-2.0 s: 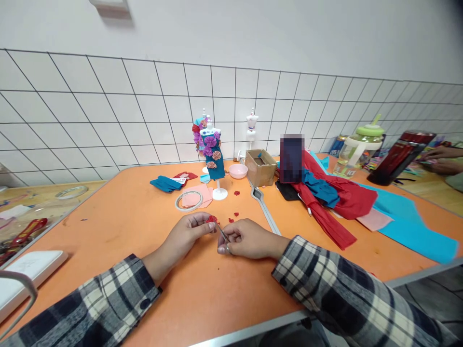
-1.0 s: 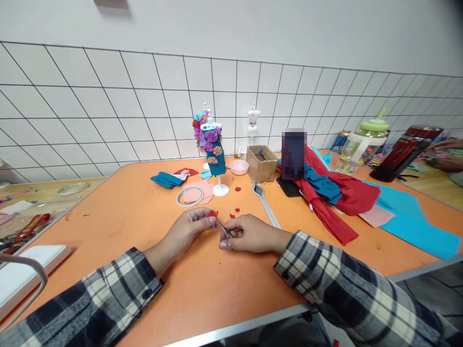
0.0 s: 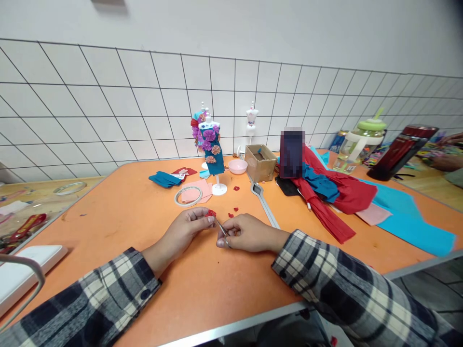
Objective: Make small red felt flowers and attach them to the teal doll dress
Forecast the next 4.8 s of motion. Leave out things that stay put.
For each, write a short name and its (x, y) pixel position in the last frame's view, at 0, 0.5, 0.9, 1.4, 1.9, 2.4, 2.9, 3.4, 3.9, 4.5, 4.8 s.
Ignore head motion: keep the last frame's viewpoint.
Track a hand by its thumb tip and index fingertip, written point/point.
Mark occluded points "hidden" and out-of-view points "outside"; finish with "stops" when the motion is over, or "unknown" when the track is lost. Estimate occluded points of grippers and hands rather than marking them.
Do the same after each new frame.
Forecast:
small red felt piece: (212, 213) (212, 214) (212, 215) (212, 216) (212, 218) (211, 216) (213, 217) (213, 218) (216, 215) (222, 222) (221, 223)
small metal scissors: (224, 231) (224, 232) (224, 232) (224, 230) (225, 233) (225, 233) (227, 232) (228, 231) (241, 204) (229, 207) (228, 209)
left hand: (216, 221)/(215, 221) (217, 222)/(215, 222) (217, 221)/(216, 221) (217, 222)/(215, 221) (217, 224)/(215, 225) (216, 222)/(215, 221) (217, 223)/(215, 221) (218, 225)/(214, 225) (221, 221)/(219, 220) (225, 229)/(227, 225) (221, 224)/(224, 227)
right hand: (217, 247)/(220, 246) (217, 248)/(221, 246) (217, 247)/(221, 247) (218, 247)/(222, 246) (219, 247)/(222, 246) (220, 248)/(224, 247) (221, 248)/(224, 246) (223, 249)/(225, 246) (230, 218)/(231, 214) (232, 221)/(222, 210) (230, 224)/(219, 215)

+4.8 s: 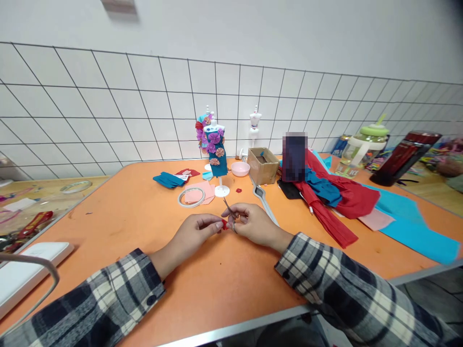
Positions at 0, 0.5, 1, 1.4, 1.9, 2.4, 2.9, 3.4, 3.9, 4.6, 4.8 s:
small red felt piece: (224, 225) (225, 224) (222, 218) (215, 212) (215, 212) (215, 210) (214, 210) (214, 211) (216, 216) stops
small metal scissors: (231, 210) (229, 212) (234, 209) (236, 215) (230, 235) (230, 234) (230, 232) (230, 233) stops
left hand: (224, 225)/(227, 229) (224, 226)/(228, 226) (229, 222)/(229, 225) (219, 215)/(219, 219) (218, 217)/(217, 219) (217, 214)/(216, 218) (218, 215)/(217, 218) (217, 216)/(216, 218) (220, 221)/(218, 224) stops
right hand: (232, 225)/(222, 216) (234, 225)/(224, 221) (224, 220)/(225, 216) (225, 225)/(227, 223) (221, 249)/(232, 257) (222, 249)/(233, 256) (222, 244)/(233, 254) (223, 248)/(234, 255) (218, 248)/(230, 256) stops

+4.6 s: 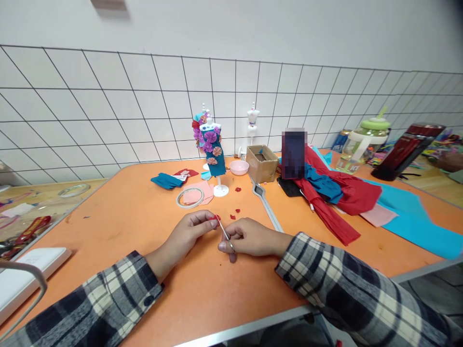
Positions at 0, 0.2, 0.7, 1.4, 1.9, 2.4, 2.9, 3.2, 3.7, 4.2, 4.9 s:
small red felt piece: (216, 218) (216, 217) (215, 218) (215, 217) (215, 218) (215, 219) (215, 220) (214, 221) (214, 224) (216, 229) (217, 231)
small metal scissors: (227, 236) (227, 236) (227, 238) (228, 238) (229, 239) (228, 237) (228, 236) (229, 239) (228, 240) (230, 243) (232, 244)
left hand: (219, 222)/(217, 226) (219, 222)/(218, 224) (218, 224)/(216, 226) (217, 223)/(215, 225) (217, 223)/(216, 226) (217, 225)/(216, 227) (218, 226)/(216, 227) (216, 226)/(215, 229) (217, 230)/(214, 233) (218, 233)/(217, 233) (218, 239)/(215, 242)
right hand: (216, 250)/(230, 256) (215, 251)/(228, 255) (217, 254)/(229, 257) (220, 253)/(232, 253) (220, 255)/(229, 252) (221, 254)/(231, 253) (222, 254)/(231, 253) (222, 256)/(230, 254) (223, 257)/(230, 255) (224, 258)/(230, 257) (227, 262)/(232, 259)

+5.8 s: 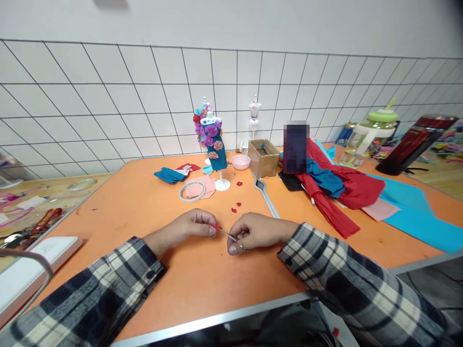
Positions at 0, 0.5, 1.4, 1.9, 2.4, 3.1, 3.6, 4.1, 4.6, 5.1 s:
small red felt piece: (216, 227) (216, 229) (216, 230) (217, 229) (217, 233) (216, 209) (225, 219) (229, 212) (224, 215) (225, 217)
small metal scissors: (233, 237) (232, 238) (232, 239) (231, 239) (232, 240) (238, 203) (236, 202) (237, 199) (234, 203) (233, 203)
left hand: (217, 235)/(215, 236) (218, 237)/(214, 238) (218, 237)/(213, 238) (218, 237)/(212, 239) (219, 240)/(211, 241) (217, 214)/(220, 216) (226, 228)/(228, 224) (228, 221)/(227, 209) (226, 216)/(227, 219) (226, 221)/(225, 224)
right hand: (228, 257)/(234, 255) (228, 256)/(240, 254) (229, 258)/(235, 254) (228, 257)/(237, 255) (229, 259)/(237, 256) (231, 218)/(231, 214) (233, 217)/(233, 207) (233, 213)/(236, 198) (228, 216)/(225, 201) (231, 218)/(221, 203)

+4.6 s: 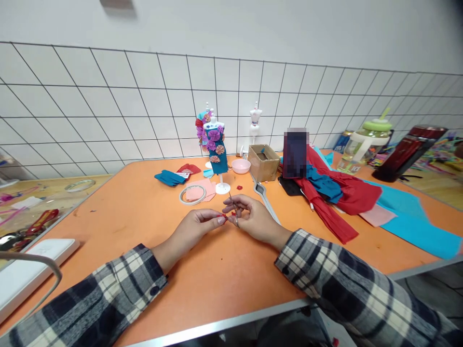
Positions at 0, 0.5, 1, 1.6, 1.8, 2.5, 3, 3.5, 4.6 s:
small metal scissors: (234, 206) (234, 206) (243, 201) (234, 233) stops
left hand: (227, 219)/(227, 222) (226, 224)/(225, 227) (224, 221)/(221, 225) (223, 220)/(220, 223) (225, 223)/(222, 226) (223, 225)/(221, 229) (225, 226)/(222, 228) stops
right hand: (228, 219)/(226, 204) (232, 221)/(221, 205) (237, 210)/(235, 204) (229, 249)/(234, 249) (229, 250)/(234, 250) stops

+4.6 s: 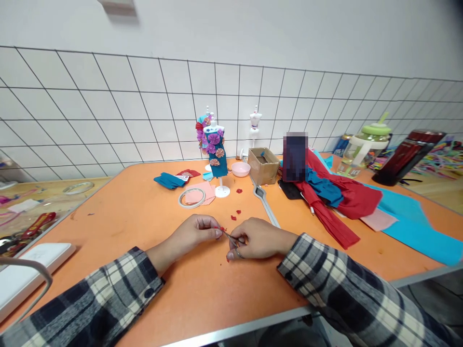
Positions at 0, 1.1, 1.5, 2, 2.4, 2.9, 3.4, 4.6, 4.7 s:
right hand: (229, 259)/(235, 254) (226, 261)/(235, 255) (229, 263)/(235, 257) (229, 269)/(237, 260) (228, 270)/(236, 258) (228, 268)/(235, 258) (230, 267)/(234, 259) (229, 262)/(235, 253) (229, 261)/(236, 252)

